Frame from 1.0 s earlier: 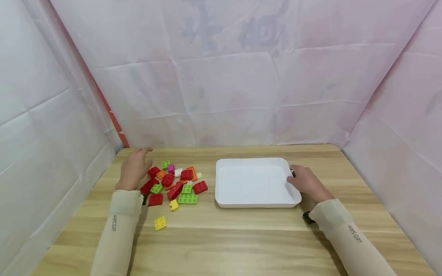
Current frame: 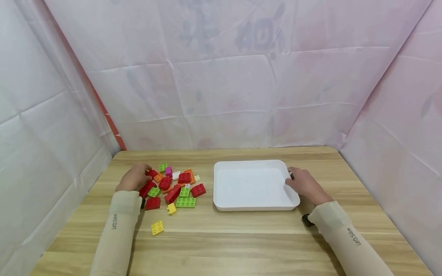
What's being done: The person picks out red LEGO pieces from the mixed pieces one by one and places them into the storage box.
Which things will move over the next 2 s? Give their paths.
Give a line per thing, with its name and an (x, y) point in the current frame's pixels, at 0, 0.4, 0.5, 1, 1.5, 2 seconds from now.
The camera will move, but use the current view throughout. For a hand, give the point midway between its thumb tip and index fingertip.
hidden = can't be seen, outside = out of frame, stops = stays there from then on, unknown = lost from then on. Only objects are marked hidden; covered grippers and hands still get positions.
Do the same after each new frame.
red square LEGO brick: (152, 174) (152, 174) (152, 174) (151, 167) (153, 162) (157, 158)
left hand: (154, 175) (153, 176) (153, 176) (157, 168) (159, 164) (165, 159)

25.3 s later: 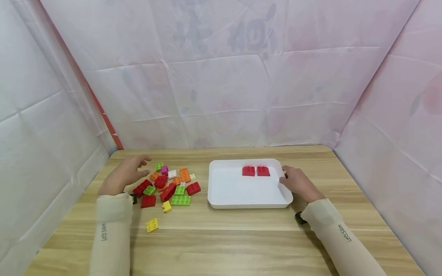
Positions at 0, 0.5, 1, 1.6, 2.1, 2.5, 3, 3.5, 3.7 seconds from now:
long red LEGO brick: (142, 188) (142, 188) (143, 186) (144, 185) (143, 178) (147, 169) (149, 166) (155, 162) (157, 162)
left hand: (154, 168) (146, 186) (149, 191) (149, 191) (149, 182) (155, 172) (157, 168) (162, 164) (164, 163)

